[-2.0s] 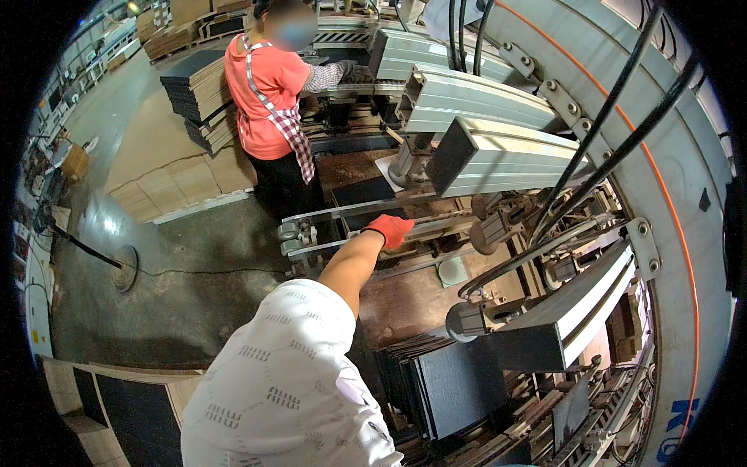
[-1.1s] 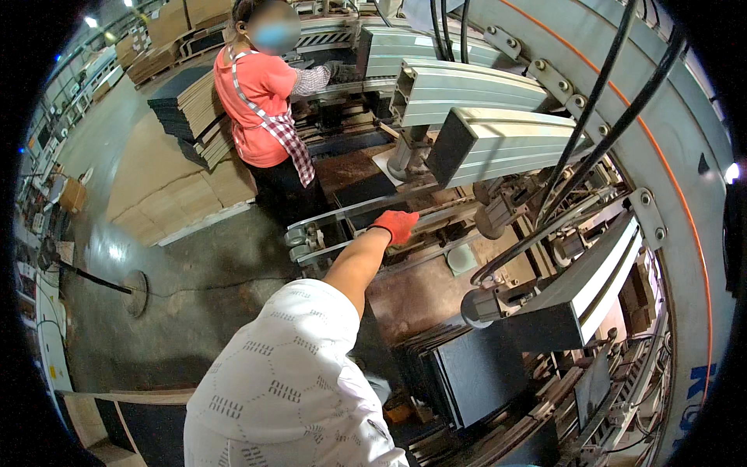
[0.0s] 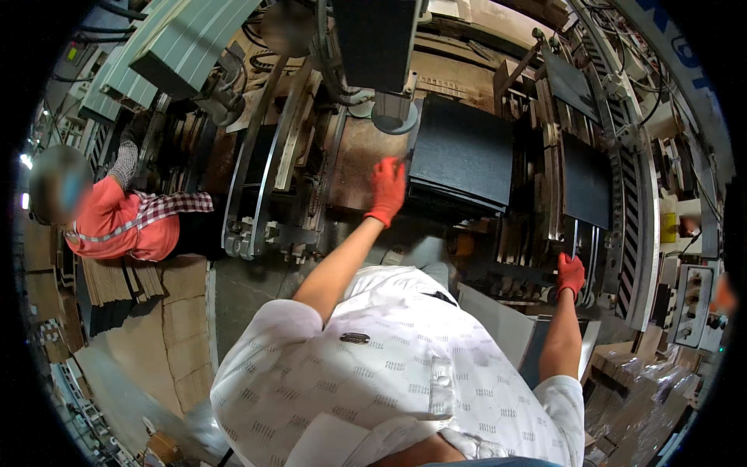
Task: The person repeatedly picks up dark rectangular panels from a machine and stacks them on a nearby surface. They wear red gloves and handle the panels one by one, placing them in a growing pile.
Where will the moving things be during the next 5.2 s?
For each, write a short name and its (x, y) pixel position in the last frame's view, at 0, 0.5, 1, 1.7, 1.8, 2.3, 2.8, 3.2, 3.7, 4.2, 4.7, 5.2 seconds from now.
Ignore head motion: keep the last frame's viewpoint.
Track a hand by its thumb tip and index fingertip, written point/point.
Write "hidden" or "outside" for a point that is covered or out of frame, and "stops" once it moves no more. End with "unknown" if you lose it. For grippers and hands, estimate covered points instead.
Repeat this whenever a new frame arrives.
dark rectangular panel: (586, 183) (586, 183) (586, 183) (586, 183) (586, 183) (582, 209) (551, 339) (545, 356) (563, 357) (573, 359) stops
dark rectangular panel: (462, 151) (463, 151) (455, 159) (437, 178) (449, 177) (445, 181) (506, 187) (569, 191) (580, 180) (586, 184) stops
left hand: (405, 167)/(396, 161) (408, 163)/(401, 173) (394, 179)/(395, 172) (366, 186)/(367, 186) (382, 175)/(382, 176) (384, 186)/(383, 187) (435, 175)/(435, 169) (536, 183)/(530, 177) (560, 183)/(547, 174) (565, 181)/(553, 174) (565, 179)/(548, 173) (557, 197)/(548, 183)
right hand: (563, 253)/(570, 258) (562, 252)/(567, 260) (563, 254)/(568, 262) (558, 209)/(554, 207) (562, 209)/(557, 203) (559, 242)/(559, 235) (490, 374)/(506, 371) (504, 392)/(496, 398) (532, 340)/(529, 350) (575, 271)/(578, 272) (553, 229)/(575, 212) (563, 224)/(583, 211)

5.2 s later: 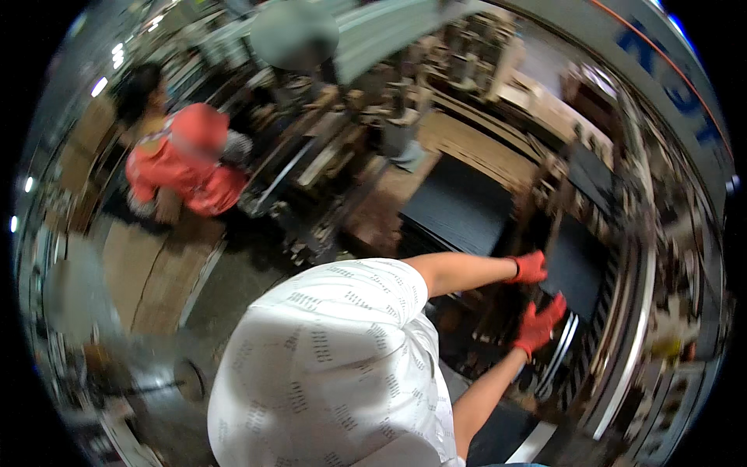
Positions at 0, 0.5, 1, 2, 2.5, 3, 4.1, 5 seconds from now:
dark rectangular panel: (575, 266) (577, 270) (578, 269) (574, 261) (574, 268) (566, 252) (565, 284) (465, 448)
left hand: (541, 276)/(538, 262) (326, 164)/(314, 139) (331, 151)/(317, 131) (308, 153)/(297, 155) (317, 158)/(309, 156) (333, 170)/(332, 172) (309, 155)/(303, 155) (309, 156)/(304, 155)
right hand: (536, 301)/(561, 291) (539, 308)/(568, 295) (545, 310)/(573, 296) (528, 300)/(562, 289) (537, 306)/(563, 294) (437, 224)/(442, 197) (545, 303)/(547, 295) outside

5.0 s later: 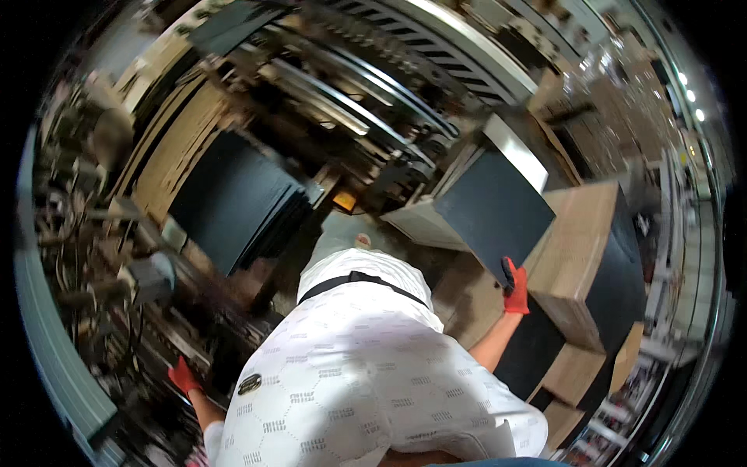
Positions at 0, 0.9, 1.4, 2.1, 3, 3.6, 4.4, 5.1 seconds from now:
dark rectangular panel: (495, 212) (494, 193) stops
dark rectangular panel: (230, 198) (230, 198) (227, 209) (234, 227) (329, 80) (326, 70) (325, 68) (333, 61)
left hand: (180, 353)/(179, 357) (224, 269)/(209, 275) (211, 262)/(222, 271) (236, 261)/(235, 262) (316, 110)/(290, 101) (321, 92)/(290, 101) (294, 96)/(311, 90) (315, 203)/(311, 198)
right hand: (507, 271)/(507, 263) (368, 129)/(371, 123) (372, 128)/(377, 124) (362, 121)/(370, 102) (367, 90)/(380, 100) (358, 91)/(365, 108) (352, 86)/(357, 103) (362, 75)/(365, 91)

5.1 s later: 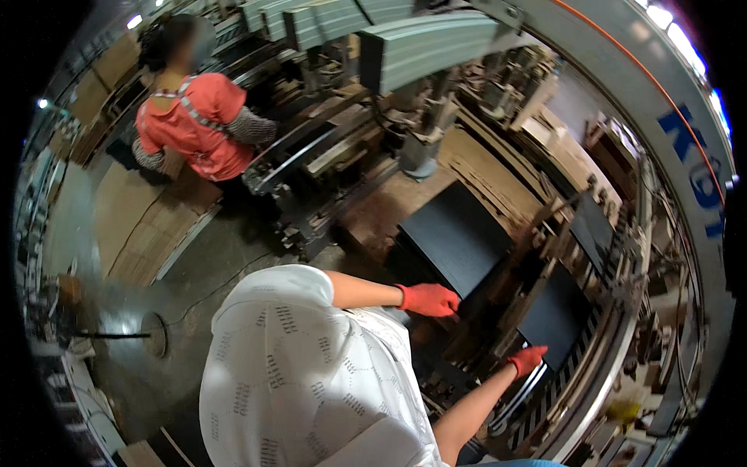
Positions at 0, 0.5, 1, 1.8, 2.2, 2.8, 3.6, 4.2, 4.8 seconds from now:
dark rectangular panel: (556, 315) (557, 309) (557, 313) (563, 326) (530, 325) (457, 400) (425, 463) stops
dark rectangular panel: (456, 237) (456, 237) (456, 237) (456, 237) (456, 237) (456, 237) (456, 237) (454, 235) (435, 257)
left hand: (450, 309)/(451, 306) (318, 172)/(307, 147) (321, 181)/(316, 156) (319, 182)/(316, 164) (354, 171)/(345, 159) (423, 215)/(414, 208) (407, 225)/(406, 210) (402, 230)/(403, 225) (376, 253)/(378, 257)
right hand: (545, 341)/(530, 345) (552, 338)/(536, 350) (545, 339)/(534, 348) (531, 329)/(533, 327) (500, 349)/(507, 345) (423, 421)/(432, 420) outside (456, 293)/(474, 296) (427, 309)/(422, 304)

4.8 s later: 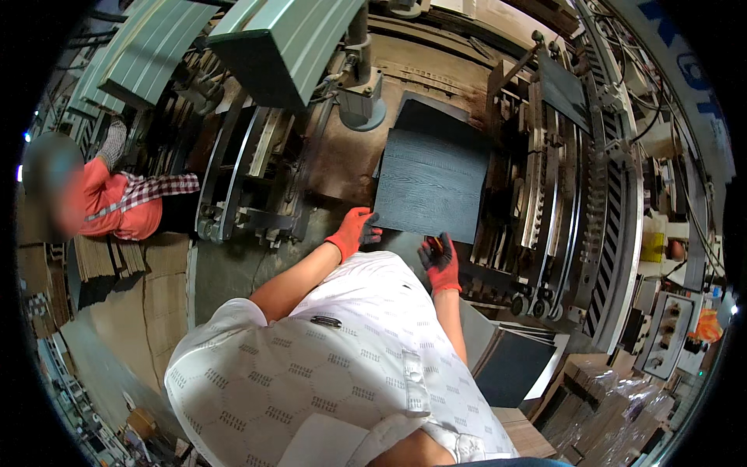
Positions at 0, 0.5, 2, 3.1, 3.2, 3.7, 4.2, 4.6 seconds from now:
dark rectangular panel: (431, 187) (474, 197) (554, 187) (566, 193) (564, 196) (564, 195) (563, 197) (563, 188)
left hand: (373, 213)/(376, 215) (414, 242)/(425, 234) (414, 219)/(419, 213) (443, 235)/(446, 230) (454, 240)/(458, 234) (527, 190)/(525, 197) (525, 189)/(535, 194) (522, 181)/(538, 188)
right hand: (445, 238)/(438, 234) (458, 233)/(465, 223) (511, 190)/(539, 210) (553, 221)/(555, 231) (556, 225)/(547, 236) (555, 225)/(544, 237) (556, 226)/(545, 242) (556, 222)/(545, 236)

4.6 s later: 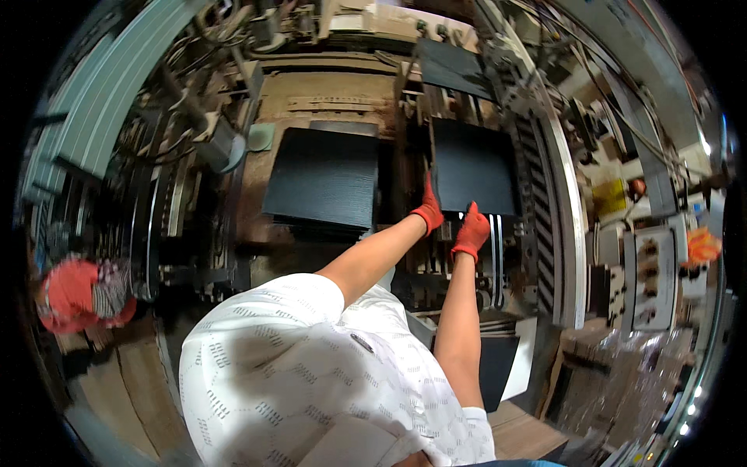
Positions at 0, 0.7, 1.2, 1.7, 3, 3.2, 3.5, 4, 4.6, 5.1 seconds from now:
dark rectangular panel: (474, 167) (474, 167) (472, 166) (477, 166) (483, 174) (484, 172) (480, 171) (483, 174) stops
left hand: (425, 174)/(450, 176) (371, 190)/(365, 179) (289, 192)/(278, 187) (282, 185)/(276, 192) (143, 310)/(108, 240) (118, 339)/(80, 264) (112, 332)/(79, 260) (92, 304)/(74, 242) (82, 283)/(71, 240) (297, 207)/(282, 194)
right hand: (474, 205)/(467, 223) (483, 199)/(478, 215) (485, 203)/(481, 218) (488, 207)/(482, 221) (488, 208)/(487, 223) (488, 209)/(486, 221) (485, 207)/(485, 215) (487, 216)/(489, 223) (485, 208)/(490, 215) (493, 210)/(493, 223)

